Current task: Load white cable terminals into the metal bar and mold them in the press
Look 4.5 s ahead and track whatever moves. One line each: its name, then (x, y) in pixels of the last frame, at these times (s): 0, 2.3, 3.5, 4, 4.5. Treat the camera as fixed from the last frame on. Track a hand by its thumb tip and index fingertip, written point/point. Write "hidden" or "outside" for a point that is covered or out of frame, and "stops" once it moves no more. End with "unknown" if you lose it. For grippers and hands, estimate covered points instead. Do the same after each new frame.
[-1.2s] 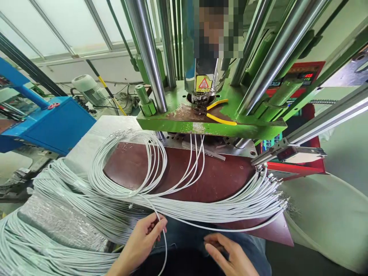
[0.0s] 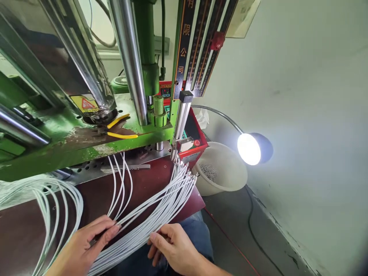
small bunch of white cables with metal terminals: (125, 221) (178, 230) (177, 239) (180, 231) (160, 237)
right hand: (150, 237)/(150, 253) (174, 210)/(167, 186) (181, 193)/(176, 184) (171, 194)/(166, 185) (146, 186)/(142, 184)

